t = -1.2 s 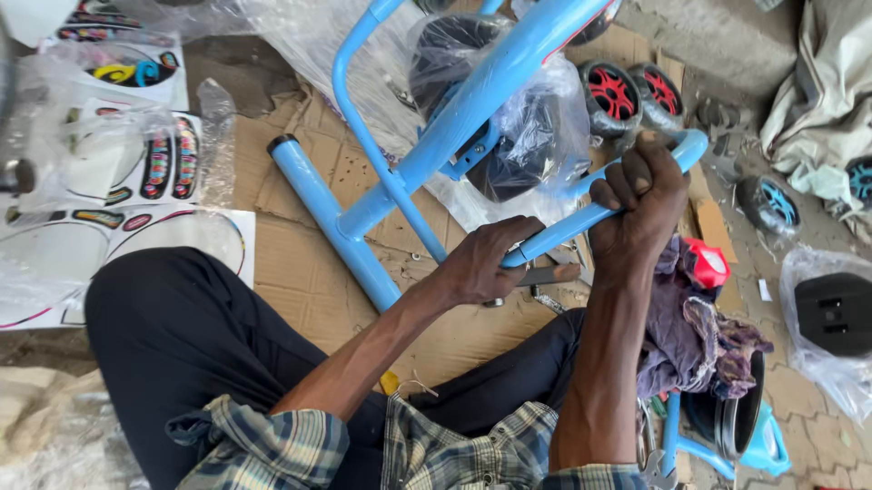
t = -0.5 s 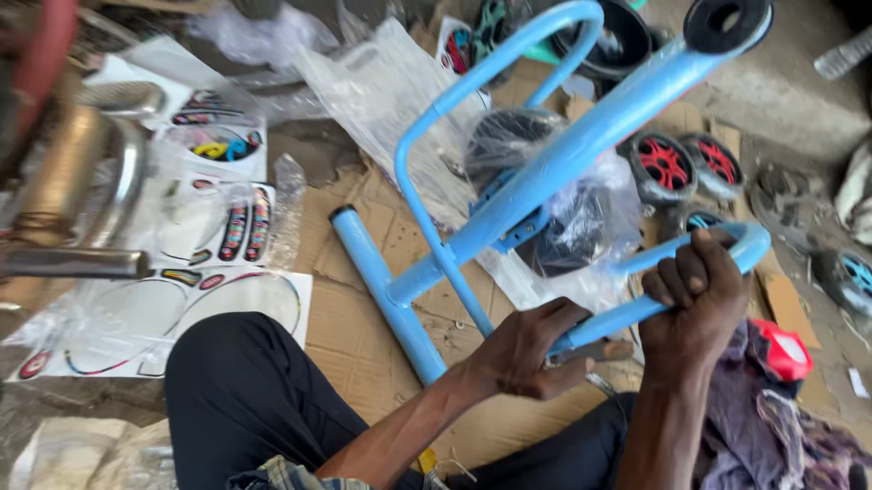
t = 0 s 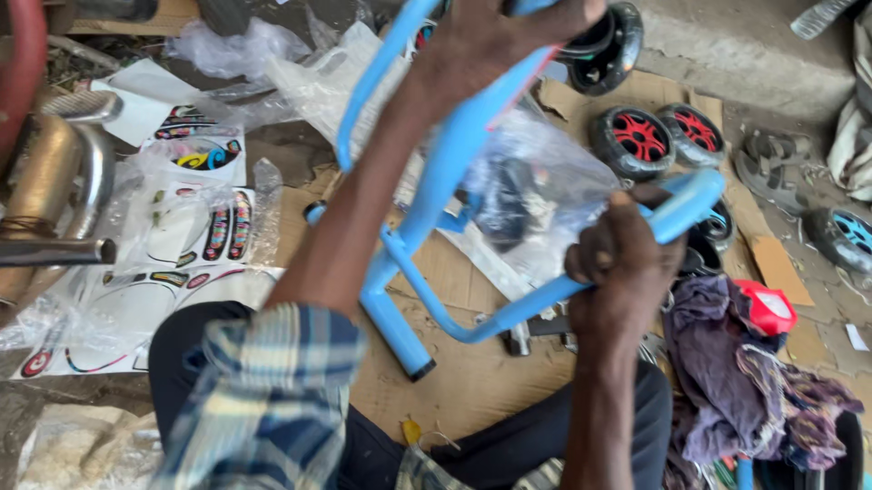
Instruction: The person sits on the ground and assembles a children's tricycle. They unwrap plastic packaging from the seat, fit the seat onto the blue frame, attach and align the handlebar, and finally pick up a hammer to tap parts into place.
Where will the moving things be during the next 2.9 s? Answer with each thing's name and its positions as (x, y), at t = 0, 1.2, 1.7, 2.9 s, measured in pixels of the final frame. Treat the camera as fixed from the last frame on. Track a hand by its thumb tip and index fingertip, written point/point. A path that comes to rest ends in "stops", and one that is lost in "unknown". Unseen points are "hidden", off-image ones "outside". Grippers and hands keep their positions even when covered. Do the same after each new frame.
blue tricycle frame with side rails and plastic-wrapped seat: (443, 170) (499, 123) (500, 114) (494, 123)
left hand: (588, 35)/(569, 0) (571, 65)/(540, 20) (559, 82)/(514, 15) outside
right hand: (617, 204)/(634, 199) outside outside (662, 1)/outside

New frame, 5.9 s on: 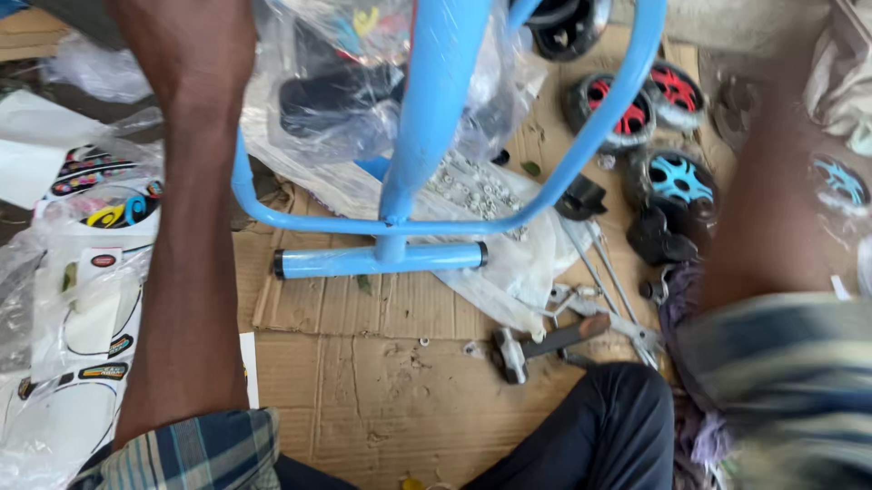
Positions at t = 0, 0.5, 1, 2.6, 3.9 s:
blue tricycle frame with side rails and plastic-wrapped seat: hidden hidden (422, 119) hidden (388, 105)
hammer with dark handle: (548, 343) (548, 343) (548, 343) (564, 283) (565, 168)

